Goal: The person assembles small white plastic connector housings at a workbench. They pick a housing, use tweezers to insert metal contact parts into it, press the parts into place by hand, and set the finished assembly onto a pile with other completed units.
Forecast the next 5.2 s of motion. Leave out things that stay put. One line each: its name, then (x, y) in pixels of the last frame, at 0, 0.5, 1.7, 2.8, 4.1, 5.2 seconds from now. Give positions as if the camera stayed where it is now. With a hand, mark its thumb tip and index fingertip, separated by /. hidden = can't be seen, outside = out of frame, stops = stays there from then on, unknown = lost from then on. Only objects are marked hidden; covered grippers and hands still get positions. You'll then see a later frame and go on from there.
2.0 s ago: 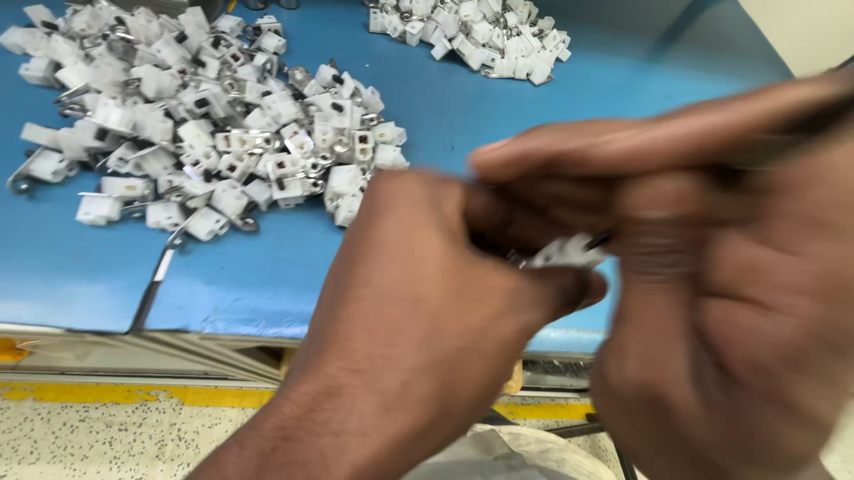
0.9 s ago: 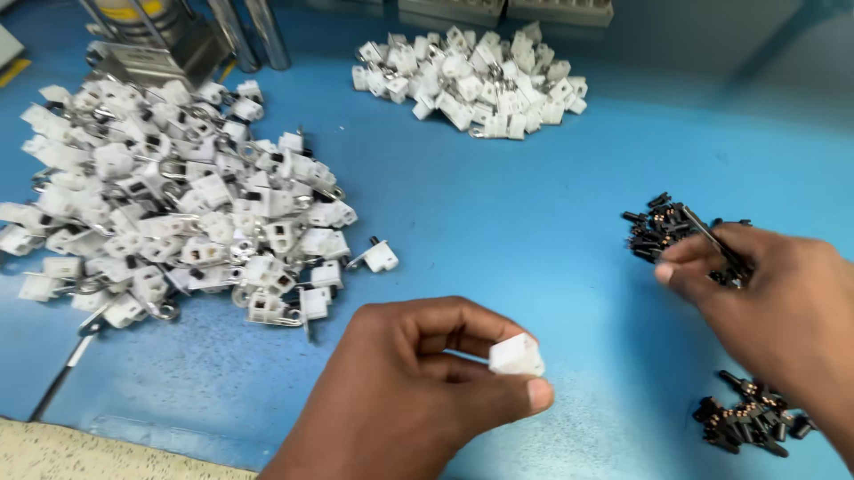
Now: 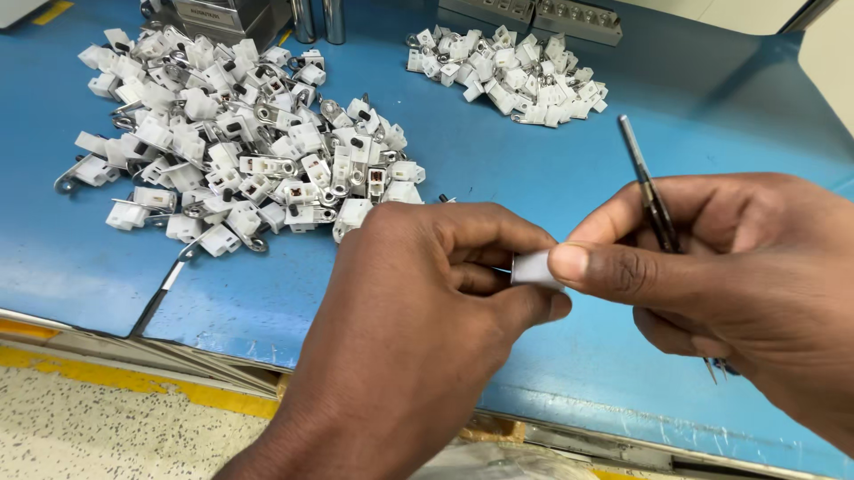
black metal tweezers: (664, 237) (717, 179) (569, 112) (678, 211) (620, 219) (704, 149)
white connector housing: (536, 269) (529, 277) (416, 224) hidden hidden hidden
white connector housing: hidden hidden hidden (564, 262) (529, 235) (599, 204)
small black contact part: (610, 229) (540, 270) hidden hidden hidden hidden
small black contact part: hidden hidden hidden (616, 232) (565, 220) (622, 191)
left hand: (551, 305)/(552, 287) (558, 317)/(542, 297) (440, 237)/(426, 220) (600, 277)/(574, 282) (554, 250)/(538, 248) (636, 222)/(601, 222)
right hand: (595, 257)/(613, 265) (721, 79)/(669, 88) (545, 134)/(567, 139) (613, 226)/(621, 224) (582, 218)/(584, 246) outside/(635, 15)

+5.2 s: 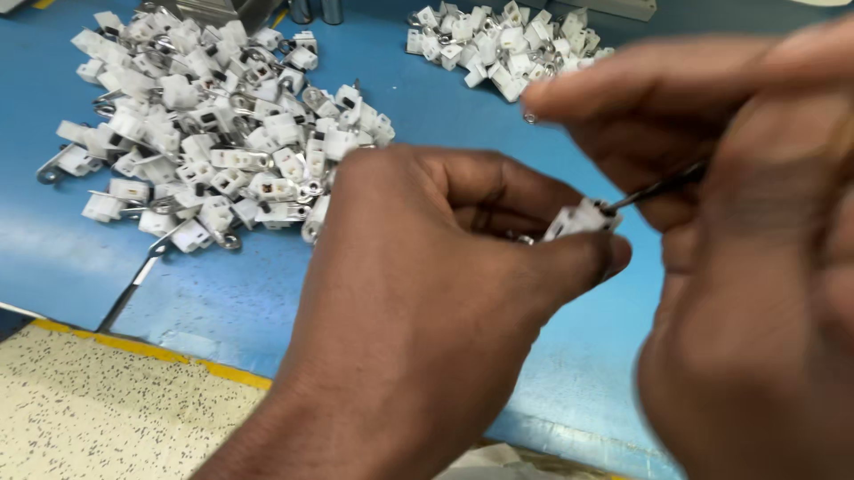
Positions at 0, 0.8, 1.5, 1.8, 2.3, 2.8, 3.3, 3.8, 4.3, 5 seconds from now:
black metal tweezers: (687, 175) (767, 98) (538, 70) (597, 108) (727, 214) (790, 194) (638, 290) (688, 285) (742, 142) (610, 155)
white connector housing: (576, 223) (620, 181) hidden hidden hidden hidden hidden hidden hidden hidden
white connector housing: hidden hidden hidden (550, 127) (617, 298) (561, 282) (485, 359) (496, 433) (458, 269) hidden
small black contact part: hidden hidden hidden hidden hidden (630, 242) (600, 290) (514, 424) hidden hidden
left hand: (616, 250)/(580, 244) (663, 199)/(617, 190) (415, 195)/(428, 163) (544, 179)/(518, 148) (635, 328)/(597, 308) (592, 323)/(578, 290) (536, 441)/(535, 379) outside/(519, 440) (481, 303)/(484, 280) (531, 236)/(504, 199)
right hand: outside outside/(653, 61) (516, 103)/(549, 112) (568, 145)/(573, 157) (690, 245)/(708, 224) (654, 240)/(664, 241) (575, 321)/(588, 320) unknown

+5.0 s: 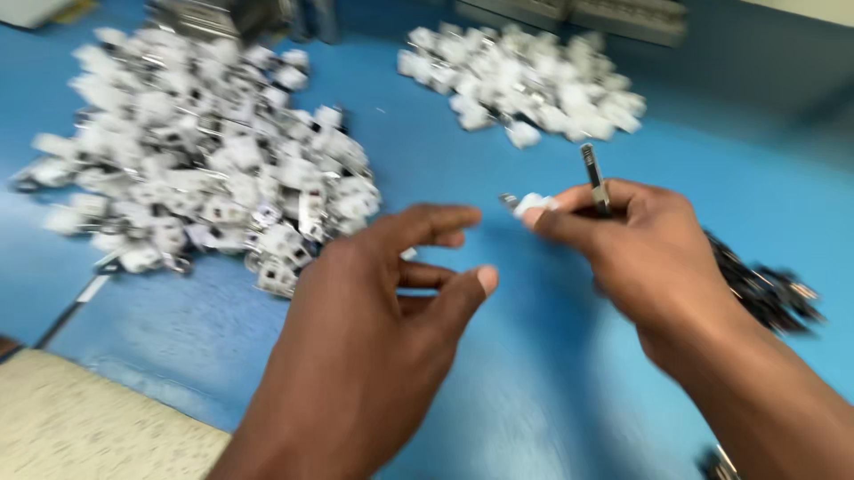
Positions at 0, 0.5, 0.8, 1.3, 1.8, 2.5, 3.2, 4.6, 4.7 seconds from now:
black metal tweezers: (600, 197) outside (793, 423) outside (791, 264) (733, 385) hidden (760, 309) (764, 308)
white connector housing: (532, 205) outside outside (587, 349) (619, 303) (375, 474) outside (429, 254) (429, 254)
white connector housing: hidden hidden hidden hidden hidden hidden hidden (548, 303) (542, 334)
small black contact part: hidden hidden hidden (683, 285) (649, 250) (542, 347) outside hidden hidden
left hand: (486, 289)/(468, 242) outside outside (631, 408)/(599, 366) (683, 356)/(630, 298) outside/(400, 455) outside (607, 311)/(579, 325) (591, 350)/(563, 354)
right hand: (536, 224)/(552, 230) outside (728, 445)/(782, 472) (724, 312)/(684, 285) (709, 290)/(663, 253) (614, 385)/(602, 357) unknown

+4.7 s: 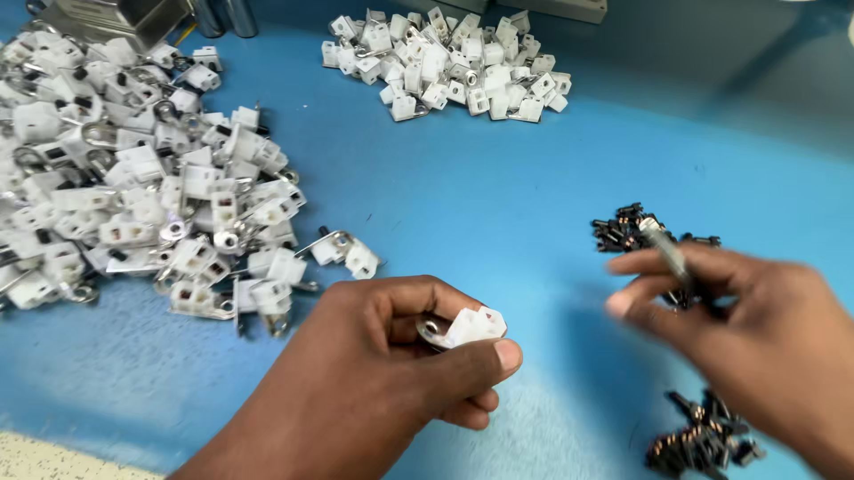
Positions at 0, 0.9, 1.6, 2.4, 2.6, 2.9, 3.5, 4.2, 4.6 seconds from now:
black metal tweezers: (686, 277) (601, 260) (395, 411) (611, 172) (514, 87) (548, 119) (634, 194) (522, 469) (532, 415)
white connector housing: (472, 328) (371, 379) (274, 427) (375, 355) (313, 302) hidden hidden hidden hidden
white connector housing: hidden hidden hidden hidden hidden (491, 138) (439, 362) (302, 442) outside
left hand: (515, 340)/(496, 344) (401, 444)/(406, 391) outside/(302, 405) (400, 392)/(382, 364) (327, 330)/(307, 295) (423, 271)/(407, 245) (469, 388)/(451, 370) (347, 473)/(331, 439) outside
right hand: (605, 306)/(613, 277) (567, 282)/(577, 281) (373, 405)/(399, 414) (591, 162)/(579, 148) (487, 121)/(518, 109) (508, 171)/(533, 166) (590, 234)/(613, 224) (407, 360)/(438, 375) (480, 317)/(435, 292)

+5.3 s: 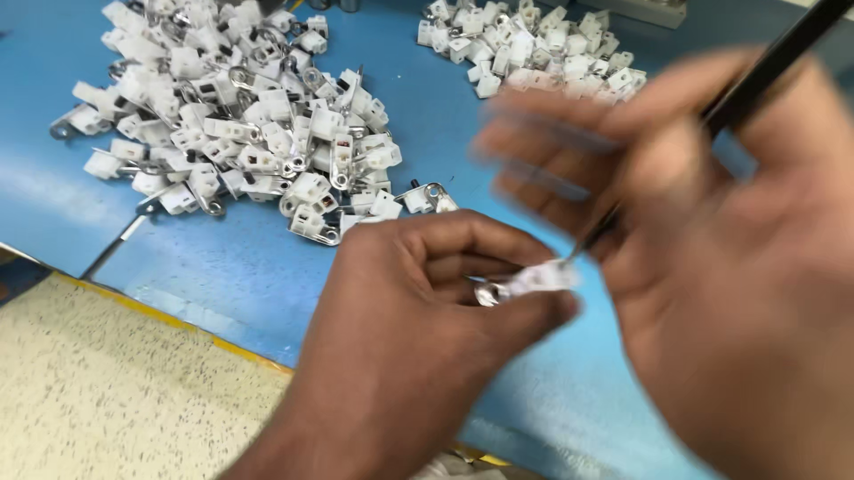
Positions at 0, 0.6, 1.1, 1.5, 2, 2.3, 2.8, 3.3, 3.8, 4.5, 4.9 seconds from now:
black metal tweezers: (721, 113) (641, 114) (780, 431) (781, 416) (821, 353) (708, 356) (795, 237) (772, 159) (700, 125) (629, 132) (635, 150)
white connector housing: (536, 279) (456, 265) (408, 257) stops
white connector housing: hidden (581, 136) (577, 394) (538, 418) (529, 341) (521, 335) (547, 360) (546, 297) (575, 200) (561, 179) (379, 162)
small black contact part: hidden hidden hidden hidden (602, 308) (568, 314) (577, 359) hidden hidden hidden hidden
left hand: (546, 298)/(549, 273) (513, 226)/(496, 186) (595, 430)/(570, 413) (559, 458)/(534, 434) (550, 382)/(520, 372) (530, 383)/(511, 380) (550, 410)/(526, 375) (575, 340)/(538, 306) (597, 222)/(573, 221) (597, 196)/(576, 188) (383, 191)/(389, 157)
right hand: (670, 114)/(651, 100) (589, 158)/(598, 154) (705, 435)/(713, 394) (695, 403)/(709, 386) (609, 309)/(633, 281) (607, 343)/(616, 322) outside/(851, 149) (795, 158)/(710, 127) (733, 108)/(710, 93) (716, 2)/(676, 23) (631, 152)/(635, 158)

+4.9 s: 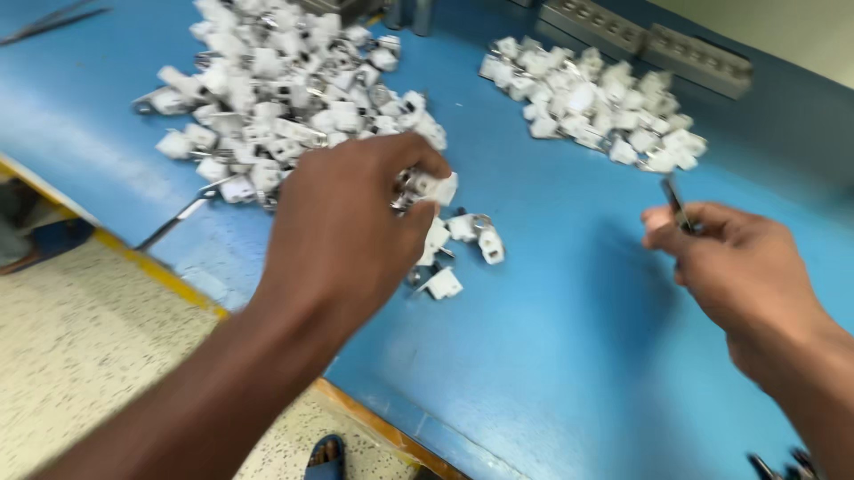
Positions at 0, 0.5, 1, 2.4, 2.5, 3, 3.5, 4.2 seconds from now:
black metal tweezers: (682, 216) (683, 208) outside (852, 311) (853, 300) (744, 248) (617, 142) outside
white connector housing: hidden (623, 209) hidden (548, 338) (568, 353) (542, 343) hidden hidden
white connector housing: hidden hidden hidden hidden hidden hidden (589, 141) (600, 422)
small black contact part: hidden hidden hidden (569, 339) (592, 357) hidden hidden hidden
left hand: (430, 216)/(441, 185) (586, 247)/(549, 226) (541, 475)/(515, 466) (582, 389)/(558, 355) (590, 412)/(566, 370) (557, 383)/(541, 353) (519, 210)/(483, 191) outside/(580, 465)
right hand: (679, 217)/(680, 223) (621, 241)/(642, 227) (756, 455)/(787, 466) (816, 218)/(767, 221) outside (785, 235)/(743, 226) (594, 158)/(609, 161) outside

